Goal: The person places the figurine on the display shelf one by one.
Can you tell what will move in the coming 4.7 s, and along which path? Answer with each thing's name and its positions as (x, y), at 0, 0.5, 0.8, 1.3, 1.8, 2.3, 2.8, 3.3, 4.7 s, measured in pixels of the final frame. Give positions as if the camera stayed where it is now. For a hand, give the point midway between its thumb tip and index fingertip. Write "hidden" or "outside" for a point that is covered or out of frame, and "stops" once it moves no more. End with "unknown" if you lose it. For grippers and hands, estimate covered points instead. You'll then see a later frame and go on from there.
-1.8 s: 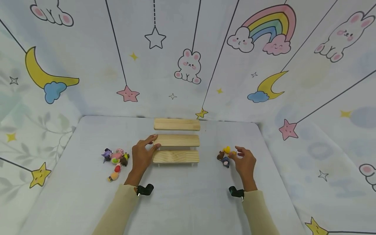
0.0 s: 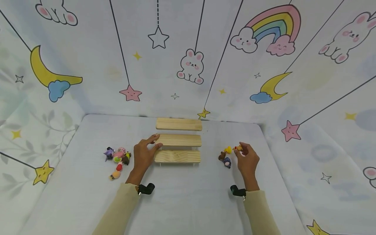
orange bear figurine with red shirt: (239, 148) (238, 143) (237, 139) (236, 134) (231, 128) (224, 123) (216, 121) (206, 119) (196, 121)
right hand: (240, 147) (240, 141) (239, 138) (237, 133) (233, 126) (224, 121) (216, 119) (206, 117) (196, 120)

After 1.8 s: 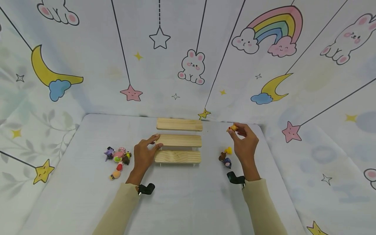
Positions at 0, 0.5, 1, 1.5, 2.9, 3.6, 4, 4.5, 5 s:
orange bear figurine with red shirt: (232, 129) (225, 123) (217, 121) (207, 119) (196, 122) stops
right hand: (233, 126) (225, 122) (217, 119) (207, 118) (196, 120) (209, 121) (219, 126) (226, 134) (227, 142)

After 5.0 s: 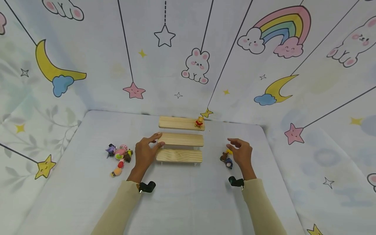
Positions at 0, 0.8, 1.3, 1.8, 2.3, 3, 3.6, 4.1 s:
yellow figurine: (229, 151) (229, 150) (233, 151) (235, 153) (235, 153) (233, 152) (232, 147) (228, 143)
right hand: (229, 142) (233, 148) (239, 149) (241, 153) (238, 153) (234, 151) (234, 146) (229, 143)

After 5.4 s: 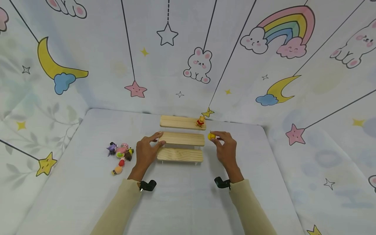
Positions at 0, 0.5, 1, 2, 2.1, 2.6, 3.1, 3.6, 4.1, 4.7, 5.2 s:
yellow figurine: (211, 137) (204, 138) (200, 139) stops
right hand: (212, 135) (205, 136) (201, 137) (201, 137) (202, 137) (213, 136) (224, 139) (228, 146) (226, 151) (223, 154) (221, 154)

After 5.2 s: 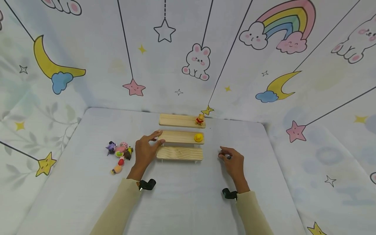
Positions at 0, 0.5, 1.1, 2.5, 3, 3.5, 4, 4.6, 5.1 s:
brown figurine: (222, 153) (217, 151) (215, 151) (215, 150) (214, 148) (213, 148) (215, 149) (217, 148) (212, 149)
right hand: (221, 152) (217, 150) (216, 149) (222, 148) (221, 147) (217, 146) (216, 147) (216, 147) (211, 148)

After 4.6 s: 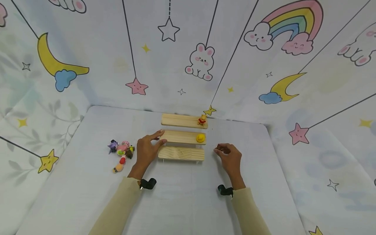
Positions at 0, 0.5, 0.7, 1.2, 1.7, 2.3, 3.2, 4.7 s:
brown figurine: (219, 149) (214, 150) (212, 151) (205, 152) (202, 152) stops
right hand: (218, 148) (213, 149) (210, 150) (204, 151) (200, 151) (201, 152) (225, 156) (233, 161)

